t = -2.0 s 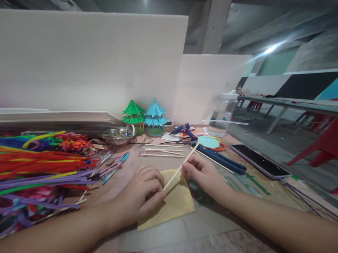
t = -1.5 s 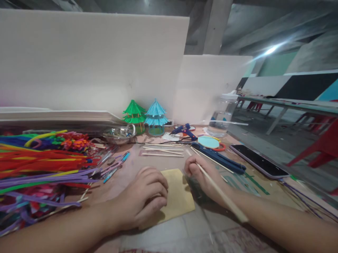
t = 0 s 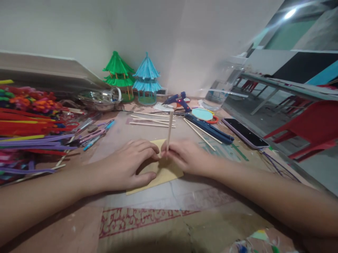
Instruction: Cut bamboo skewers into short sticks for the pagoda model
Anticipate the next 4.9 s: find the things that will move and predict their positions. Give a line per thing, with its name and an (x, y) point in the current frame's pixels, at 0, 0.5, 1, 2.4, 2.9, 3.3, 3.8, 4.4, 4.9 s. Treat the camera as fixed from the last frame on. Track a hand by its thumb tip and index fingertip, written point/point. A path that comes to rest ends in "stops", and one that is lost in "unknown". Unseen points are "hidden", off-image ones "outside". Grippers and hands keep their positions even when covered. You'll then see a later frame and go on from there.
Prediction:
bamboo skewer: (170, 134) (167, 148) (169, 138) (176, 124) (174, 135) (173, 137) (174, 137) (173, 143) (172, 129)
left hand: (155, 174)/(157, 165) (154, 174)/(157, 165) (153, 174)/(156, 164) (152, 174)/(156, 164) (155, 157)/(158, 159) (155, 159)/(155, 163) (157, 160)/(154, 164) (155, 172)/(157, 163) (153, 172)/(156, 164)
right hand: (162, 154)/(163, 159) (159, 158)/(158, 164) (159, 155)/(158, 160) (162, 143)/(165, 147) (167, 139)/(168, 141) (165, 144)/(165, 144) (164, 145)/(165, 145) (159, 161)/(161, 169) (163, 152)/(162, 157)

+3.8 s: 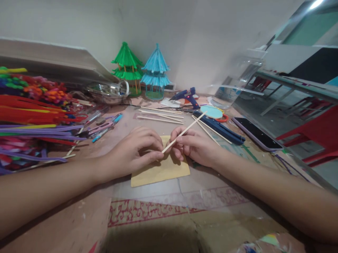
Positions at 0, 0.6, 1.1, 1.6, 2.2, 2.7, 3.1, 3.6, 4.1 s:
yellow sandpaper sheet: (160, 161) (159, 162) (161, 160) (162, 160) (163, 158) (165, 155) (164, 162) (163, 163) (160, 158)
bamboo skewer: (184, 132) (182, 138) (181, 124) (185, 129) (184, 125) (194, 117) (192, 121) (190, 126) (186, 135)
left hand: (165, 155)/(162, 158) (161, 166)/(164, 157) (160, 166)/(163, 158) (161, 165)/(163, 157) (160, 164)/(163, 156) (158, 163)/(163, 158) (159, 167)/(164, 163) (156, 167)/(165, 163) (163, 154)/(164, 159)
right hand: (173, 139)/(173, 140) (167, 156)/(168, 164) (171, 146)/(169, 152) (172, 149)/(170, 155) (172, 143)/(170, 148) (183, 120)/(183, 129) (183, 122)/(184, 128) (183, 130)/(181, 138) (179, 139)/(176, 142)

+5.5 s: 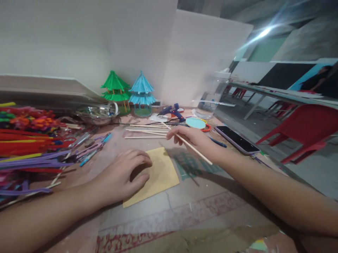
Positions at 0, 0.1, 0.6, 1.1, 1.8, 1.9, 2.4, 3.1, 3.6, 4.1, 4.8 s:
bamboo skewer: (193, 148) (189, 143) hidden hidden (185, 143) (185, 143) (185, 143) hidden hidden hidden hidden
bamboo skewer: (146, 138) (146, 138) (146, 138) (150, 130) (161, 141) (163, 142) (177, 144) (175, 139) (174, 140) (172, 145) (174, 137)
left hand: (147, 174)/(151, 167) (146, 173)/(151, 167) (146, 174)/(151, 168) (146, 172)/(150, 168) (137, 158)/(140, 162) (138, 159)/(140, 165) (144, 165)/(144, 174) (150, 177)/(157, 169) (152, 177)/(158, 173) (152, 178)/(158, 179) (151, 178)/(160, 186)
right hand: (177, 141)/(168, 142) (186, 137)/(175, 141) (167, 143)/(161, 137) (169, 141)/(169, 142) (192, 123)/(190, 123) (191, 119)/(189, 119) (158, 152)/(156, 160) (170, 137)/(172, 145) (165, 150)/(170, 161) (163, 163)/(163, 169) (164, 152)/(167, 159)

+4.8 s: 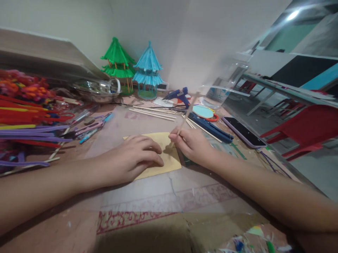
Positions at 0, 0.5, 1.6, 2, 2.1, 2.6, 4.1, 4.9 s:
yellow sandpaper sheet: (153, 155) (156, 164) stops
bamboo skewer: (185, 118) (189, 120) (177, 117) (177, 124) (176, 139) (177, 120) (198, 133) hidden
left hand: (153, 161)/(162, 170) (149, 169)/(164, 161) (148, 169)/(161, 164) (147, 168)/(159, 165) (147, 168)/(158, 165) (148, 169)/(159, 164) (147, 168)/(158, 163) (144, 169)/(156, 164)
right hand: (169, 136)/(171, 144) (168, 138)/(168, 145) (164, 141)/(163, 146) (163, 144)/(162, 150) (162, 149)/(160, 155) (166, 136)/(167, 142) (186, 123)/(178, 126) (162, 116)/(161, 116)

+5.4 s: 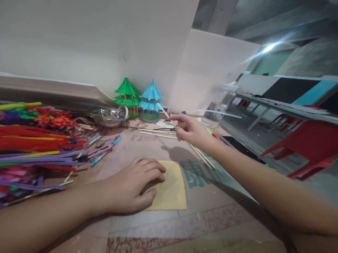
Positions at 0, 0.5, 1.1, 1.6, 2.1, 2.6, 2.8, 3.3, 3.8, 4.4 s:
bamboo skewer: (169, 118) (210, 120) (176, 145) (183, 142) (181, 138) (205, 138) (205, 138) (185, 139) (174, 141) (176, 138)
right hand: (175, 130)/(168, 126) (199, 121)/(196, 133) (165, 158)/(173, 156) (176, 138)/(180, 146) (167, 160)/(169, 164) (181, 136)/(176, 141) (181, 136)/(173, 143) (166, 160)/(172, 174) (165, 162)/(166, 168) (165, 165)/(166, 173)

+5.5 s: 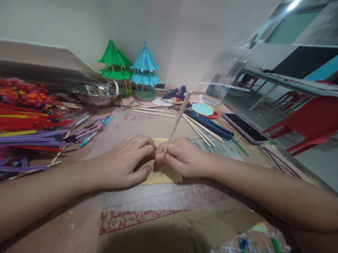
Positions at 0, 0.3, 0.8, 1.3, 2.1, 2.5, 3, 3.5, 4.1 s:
yellow sandpaper sheet: (158, 161) (157, 161) (157, 159) (160, 169) (147, 153) stops
bamboo skewer: (176, 126) (175, 118) (168, 119) (195, 100) (177, 117) (170, 126) (166, 126) (171, 120) (166, 118)
left hand: (149, 165)/(154, 162) (148, 165)/(154, 161) (149, 164)/(155, 159) (153, 167)/(161, 161) (149, 152)/(148, 149) (151, 163)/(152, 154) (151, 163)/(153, 153) stops
right hand: (156, 151)/(157, 161) (156, 147)/(158, 157) (159, 144)/(162, 153) (167, 118)/(170, 132) (159, 139)/(164, 147) (154, 154)/(158, 162) (155, 151)/(156, 158) (158, 145)/(156, 150) (157, 141)/(160, 146)

